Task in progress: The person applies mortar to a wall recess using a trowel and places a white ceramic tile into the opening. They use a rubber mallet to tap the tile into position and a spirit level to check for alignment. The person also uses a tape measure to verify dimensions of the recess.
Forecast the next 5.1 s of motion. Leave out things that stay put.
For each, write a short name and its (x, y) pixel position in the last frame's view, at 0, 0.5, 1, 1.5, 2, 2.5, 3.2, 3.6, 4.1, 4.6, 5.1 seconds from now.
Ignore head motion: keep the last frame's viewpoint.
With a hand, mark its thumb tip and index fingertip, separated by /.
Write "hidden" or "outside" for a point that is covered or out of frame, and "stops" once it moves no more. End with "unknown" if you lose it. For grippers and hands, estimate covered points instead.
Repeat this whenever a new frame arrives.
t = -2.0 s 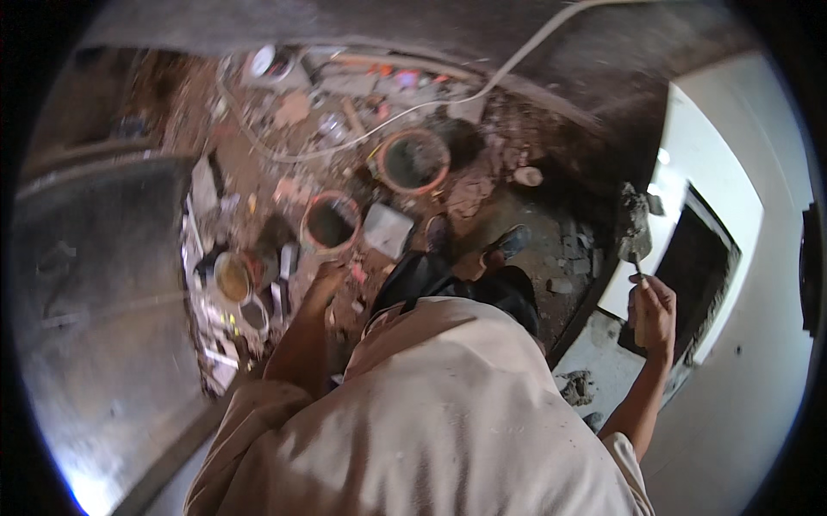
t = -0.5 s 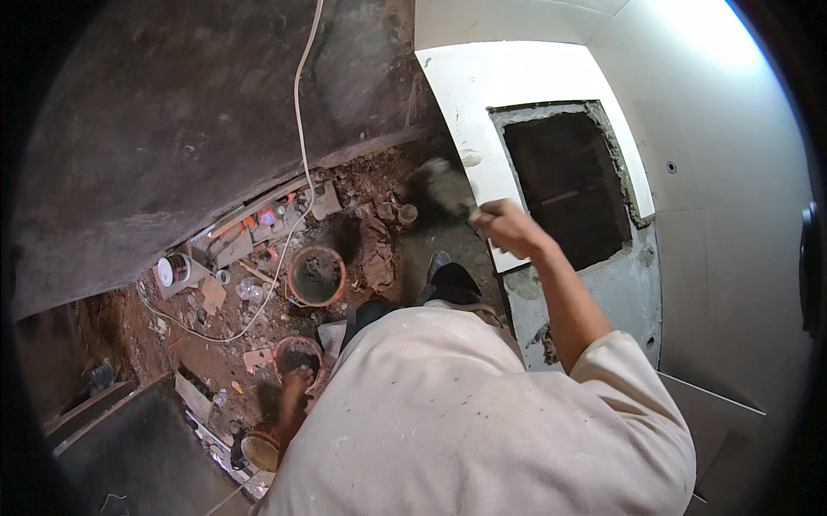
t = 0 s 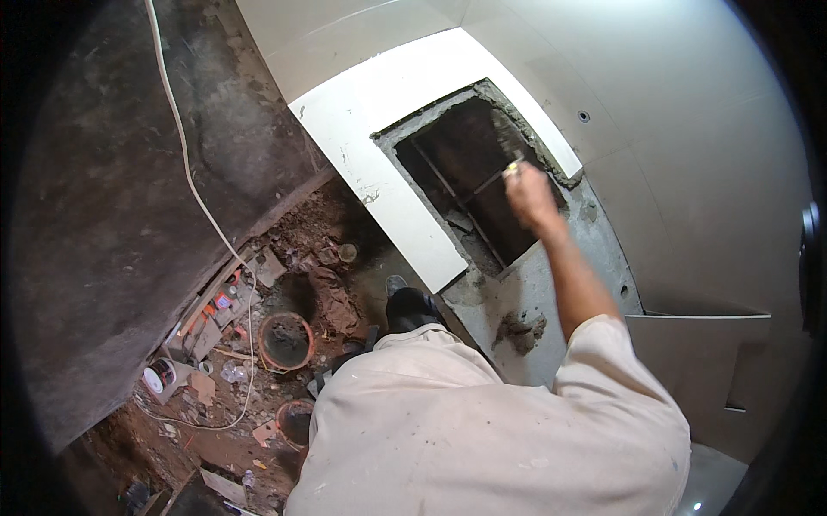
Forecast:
pointed steel trowel with wooden handle: (514, 150) (512, 91) (539, 123) (586, 191) (585, 224) (583, 215) (552, 182) (535, 168) (531, 159) (513, 132) (568, 230)
left hand: (311, 432)/(311, 432) (309, 441)/(311, 441) (307, 430)/(310, 431) (287, 415)/(288, 414) (271, 411)/(273, 413) (263, 411)/(265, 416) (256, 407)/(257, 407) (263, 413)/(264, 412) (270, 416)/(271, 414) (272, 423)/(274, 423) (268, 400)/(271, 402)
right hand: (508, 170)/(515, 175) (521, 101)/(528, 104) (549, 132)/(555, 136) (595, 211)/(598, 213) (592, 239)/(595, 248) (593, 224)/(596, 236) (561, 191)/(564, 199) (546, 175)/(552, 185) (540, 164)/(547, 176) (520, 140)/(522, 155) (570, 256)/(575, 254)

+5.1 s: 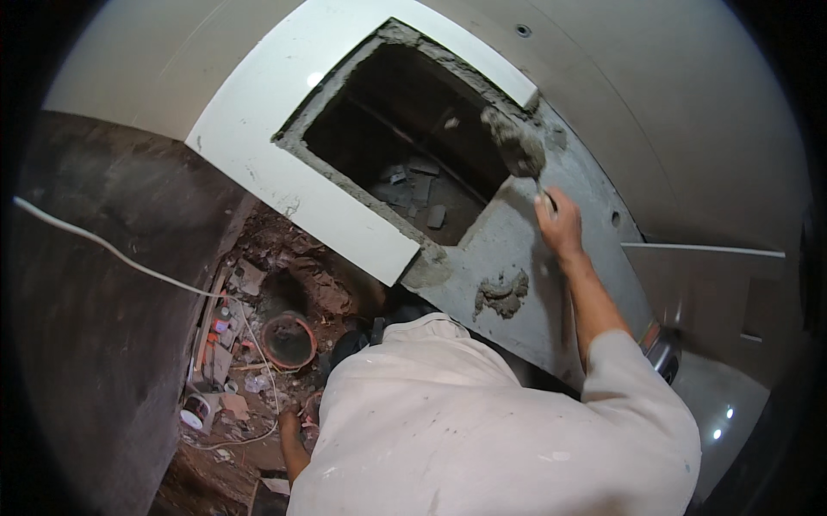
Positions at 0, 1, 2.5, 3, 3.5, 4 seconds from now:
pointed steel trowel with wooden handle: (532, 170) (400, 55) (578, 224) (507, 106) (537, 127) (530, 122)
left hand: (296, 401)/(300, 401) (304, 418)/(307, 418) (276, 377)/(281, 379) (270, 388)/(274, 390) (256, 366)/(260, 368) (273, 371)/(274, 373)
right hand: (540, 199)/(546, 194) (408, 55)/(404, 71) (570, 254)/(579, 254) (514, 127)/(520, 126) (544, 139)/(530, 141) (534, 132)/(522, 135)

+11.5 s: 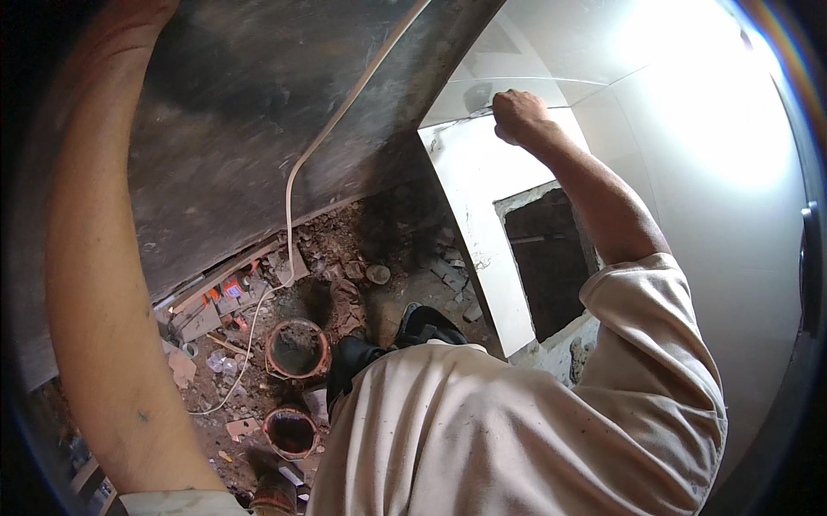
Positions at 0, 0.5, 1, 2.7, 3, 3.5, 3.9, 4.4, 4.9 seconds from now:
pointed steel trowel with wooden handle: (486, 107) (488, 222) (575, 419) (569, 436) stops
rubber mallet with wooden handle: hidden hidden (586, 399) (622, 293) (620, 292) (622, 298) (621, 292) (620, 294) (614, 293)
right hand: (506, 115)/(507, 118) (513, 273)/(505, 273) (566, 424)/(562, 425) (614, 296)/(611, 292) stops

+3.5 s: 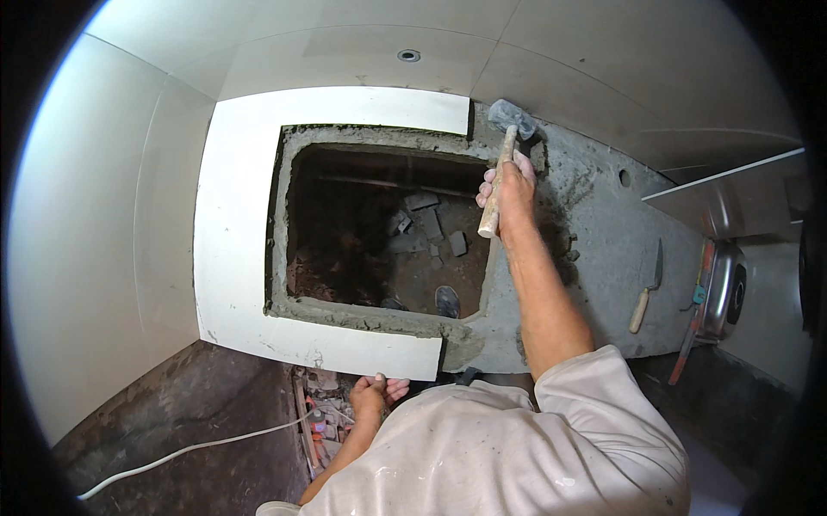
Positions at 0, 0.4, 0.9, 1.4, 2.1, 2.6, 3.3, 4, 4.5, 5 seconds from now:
rubber mallet with wooden handle: (505, 150) (493, 144) (497, 147) (488, 154) (229, 261) (217, 265) (230, 309) (633, 242) (627, 248) (627, 268)
left hand: (380, 374)/(383, 376) (378, 370)/(382, 373) (384, 365)/(388, 372) (388, 360)/(394, 365) (393, 351)/(399, 359) (396, 351)/(402, 356) (391, 353)/(397, 350) (392, 438)/(395, 435) (456, 434)/(466, 428) (491, 447)/(489, 447)
right hand: (504, 159)/(502, 149) (500, 152)/(502, 144) (498, 155)/(499, 146) (496, 153)/(496, 143) (280, 260)/(264, 243) (263, 256)/(248, 239) (273, 306)/(258, 293) (621, 262)/(633, 242) (625, 247)/(629, 239) (566, 286)/(568, 281)

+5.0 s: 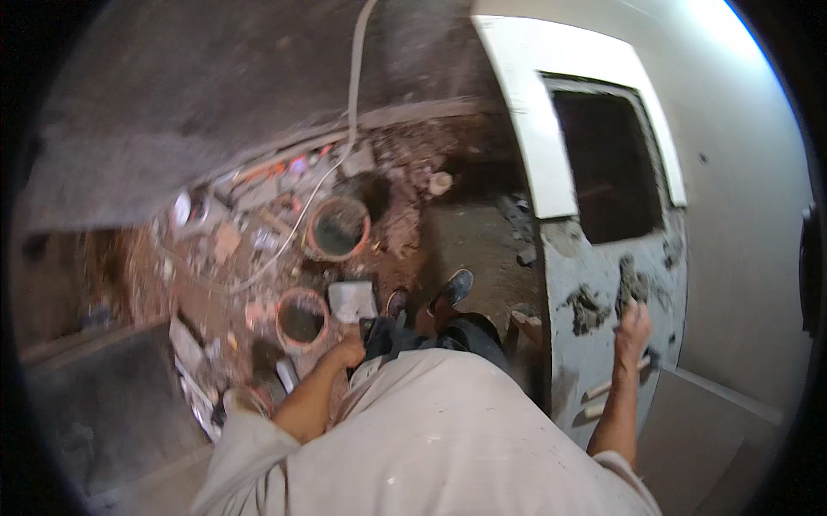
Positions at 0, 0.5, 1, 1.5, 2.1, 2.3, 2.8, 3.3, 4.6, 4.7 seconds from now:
teal tape measure with yellow blade: (592, 483) (592, 483) (592, 483) (594, 474) (633, 436) (550, 374) (477, 300) (462, 229) (427, 150) (421, 150)
left hand: (365, 353)/(358, 353) (330, 289)/(334, 290) (399, 320)/(406, 308) (418, 411)/(403, 386) (389, 352)/(386, 350) (374, 330)/(365, 330) (355, 334)/(352, 331) (380, 248)/(361, 263) (439, 144)/(434, 145) (434, 143)/(428, 144)
right hand: (630, 307)/(626, 311) (456, 437)/(455, 439) (545, 478)/(555, 486) (592, 468)/(594, 475) (631, 436)/(644, 420) (542, 387)/(560, 348) (467, 316)/(468, 317) (464, 253)/(460, 267) (474, 134)/(471, 135) (486, 130)/(484, 130)

